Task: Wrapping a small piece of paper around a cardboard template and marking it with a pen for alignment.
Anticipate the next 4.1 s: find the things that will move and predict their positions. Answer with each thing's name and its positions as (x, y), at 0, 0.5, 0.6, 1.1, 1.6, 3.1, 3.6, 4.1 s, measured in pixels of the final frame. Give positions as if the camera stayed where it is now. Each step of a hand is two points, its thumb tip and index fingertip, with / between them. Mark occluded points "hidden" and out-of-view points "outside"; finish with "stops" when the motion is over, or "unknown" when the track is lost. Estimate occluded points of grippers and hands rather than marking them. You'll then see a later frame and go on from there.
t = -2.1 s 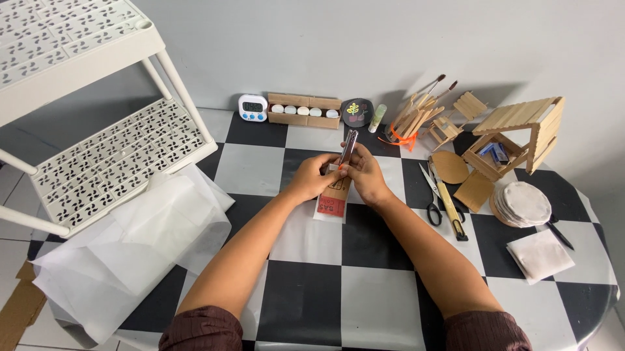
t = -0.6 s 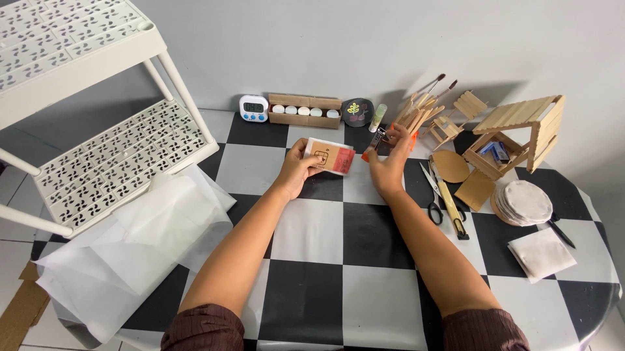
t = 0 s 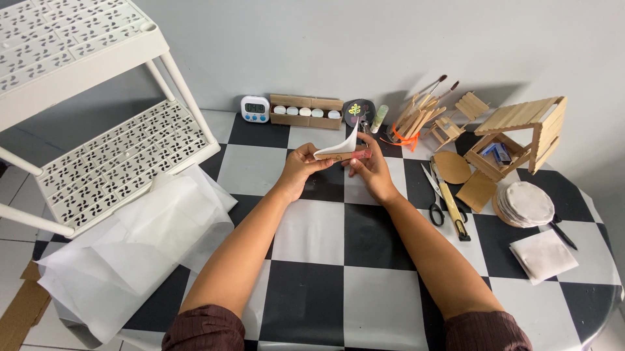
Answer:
cardboard template wrapped in white paper: (341, 150) (343, 168) (340, 174) (338, 182) (339, 182) (335, 188) (334, 190) (336, 184)
left hand: (332, 164)/(318, 160) (340, 175)/(340, 162) (339, 169)/(337, 164) (337, 165)/(333, 170) (337, 166)/(329, 169) (331, 170)/(334, 163) (334, 169)/(328, 167) (332, 161)/(331, 162)
right hand: (352, 158)/(358, 134) (349, 167)/(355, 152) (344, 173)/(350, 155) (341, 171)/(345, 162) (346, 165)/(348, 162) (348, 162)/(344, 163) (344, 164)/(343, 167) (349, 161)/(348, 164)

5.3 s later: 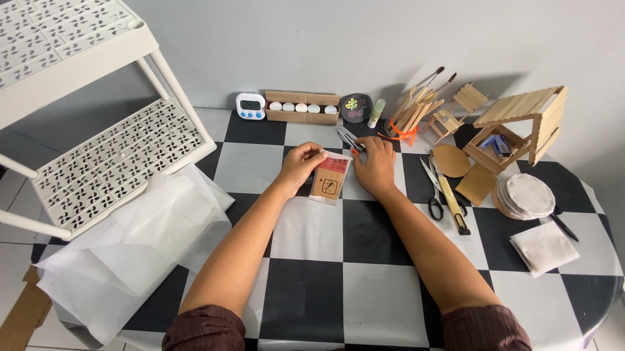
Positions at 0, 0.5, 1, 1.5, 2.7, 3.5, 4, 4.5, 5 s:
right hand: (355, 157)/(356, 143) (350, 148)/(346, 164) (343, 158)/(344, 167) (345, 158)/(346, 168) (355, 154)/(362, 145) (351, 143)/(345, 142) (343, 150)/(342, 147) stops

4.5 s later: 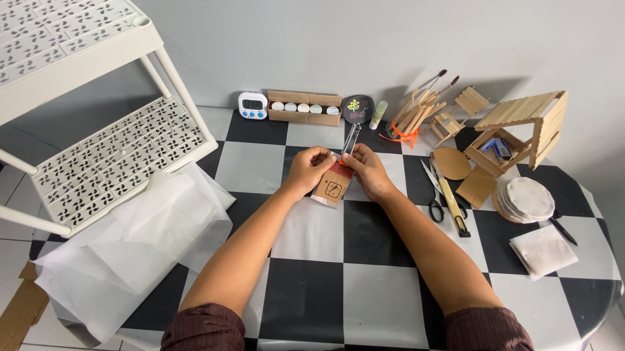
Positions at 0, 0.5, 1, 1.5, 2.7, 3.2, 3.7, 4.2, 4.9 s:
cardboard template wrapped in white paper: (333, 183) (336, 184) (338, 183) (340, 178) (325, 163) (333, 150) (335, 150) (333, 155) (337, 158)
metal stapler with orange tip: (350, 143) (350, 143) (354, 144) (382, 134) stops
left hand: (335, 159)/(334, 160) (336, 163)/(334, 163) (337, 170)/(336, 164) (334, 164)/(334, 156) (320, 169)/(328, 141) (319, 147)/(318, 142) (320, 149)/(318, 144) (323, 151)/(320, 145) (318, 149)/(316, 151)
right hand: (343, 155)/(344, 151) (344, 157)/(344, 153) (345, 155)/(346, 151) (366, 144)/(384, 138) (339, 165)/(338, 148) (347, 157)/(351, 145) (344, 157)/(349, 149) (345, 158)/(347, 152) (340, 162)/(341, 159)

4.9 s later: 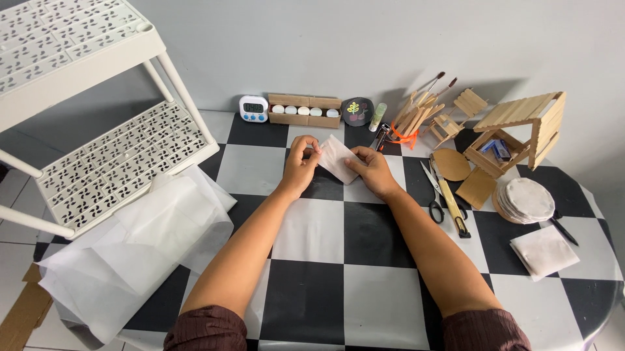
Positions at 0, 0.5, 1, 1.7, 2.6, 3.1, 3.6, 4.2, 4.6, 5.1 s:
cardboard template wrapped in white paper: (338, 159) (338, 158) (342, 156) (340, 154) (338, 156) (338, 170) (340, 161) (370, 166) (463, 195) (573, 260)
left hand: (319, 151)/(317, 152) (320, 150)/(318, 146) (333, 161)/(330, 158) (324, 154)/(325, 153) (324, 155)/(326, 153) (329, 162)/(331, 158) (328, 162)/(329, 151) (346, 169)/(346, 160) (416, 190)/(418, 180) (516, 242)/(521, 231)
right hand: (341, 163)/(342, 160) (344, 161)/(344, 155) (344, 161)/(352, 156) (352, 158)/(354, 156) (349, 162)/(352, 157) (351, 158)/(353, 157) (350, 153)/(356, 151) (379, 155)/(377, 154) (463, 180)/(464, 166) (559, 239)/(559, 233)

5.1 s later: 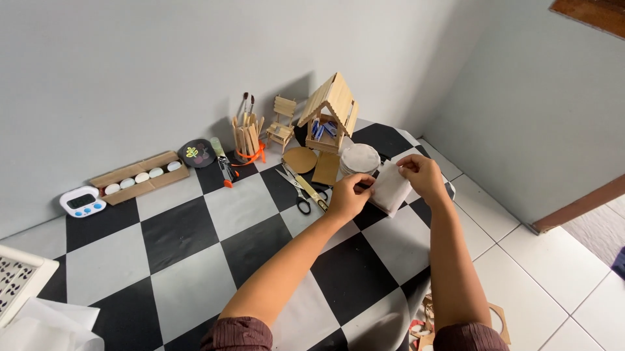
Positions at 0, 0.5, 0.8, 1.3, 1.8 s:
cardboard template wrapped in white paper: (391, 187) (394, 190) (390, 192) (378, 197) (378, 197)
left hand: (374, 190)/(373, 180) (388, 202)/(383, 196) (384, 203)/(382, 196) (361, 187)/(355, 178) (322, 180)/(312, 174)
right hand: (401, 171)/(399, 167) (406, 183)/(401, 178) (405, 183)/(400, 180) (398, 169)/(390, 168) (334, 190)/(337, 177)

